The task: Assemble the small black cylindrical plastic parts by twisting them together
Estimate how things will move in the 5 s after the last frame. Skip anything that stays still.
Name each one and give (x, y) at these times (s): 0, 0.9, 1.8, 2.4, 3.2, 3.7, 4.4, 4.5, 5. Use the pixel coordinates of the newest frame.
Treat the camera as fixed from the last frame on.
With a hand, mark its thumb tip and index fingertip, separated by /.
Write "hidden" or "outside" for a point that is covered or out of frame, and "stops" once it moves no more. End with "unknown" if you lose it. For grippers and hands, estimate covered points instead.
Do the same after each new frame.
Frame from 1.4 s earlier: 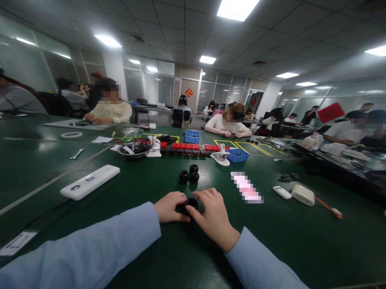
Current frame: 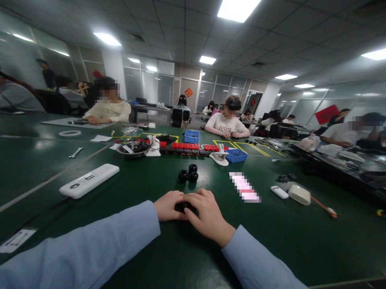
right hand: (186, 209)/(180, 202) (187, 208)/(189, 197) (188, 209)/(187, 199) (190, 209)/(185, 201) (187, 215)/(178, 203) (185, 217)/(180, 216) (187, 213)/(199, 221) (189, 209)/(200, 218) (189, 204)/(190, 193)

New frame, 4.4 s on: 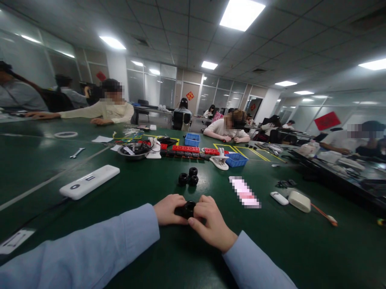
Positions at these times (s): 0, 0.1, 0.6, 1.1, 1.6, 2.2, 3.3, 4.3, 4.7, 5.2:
right hand: (187, 217)/(199, 226) (189, 213)/(200, 223) (189, 209)/(190, 197) (188, 213)/(189, 203) (188, 212)/(188, 203) (190, 214)/(186, 204) (186, 222)/(179, 217) (189, 207)/(192, 199) (187, 211)/(190, 204) (190, 211)/(186, 202)

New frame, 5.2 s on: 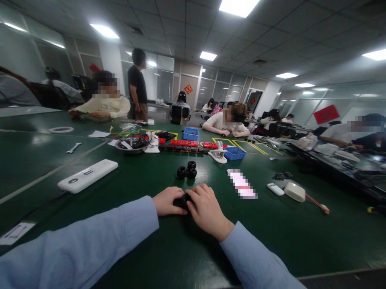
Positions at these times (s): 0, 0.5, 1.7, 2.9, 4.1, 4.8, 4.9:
right hand: (189, 202)/(184, 194) (191, 201)/(177, 198) (185, 205)/(187, 194) (192, 206)/(180, 197) (192, 197)/(189, 187) (184, 202)/(187, 193) (184, 202)/(186, 194)

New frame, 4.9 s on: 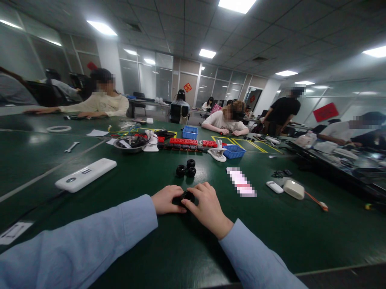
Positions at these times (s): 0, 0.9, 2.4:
right hand: (183, 200)/(185, 192) (187, 203)/(178, 195) (183, 200)/(188, 187)

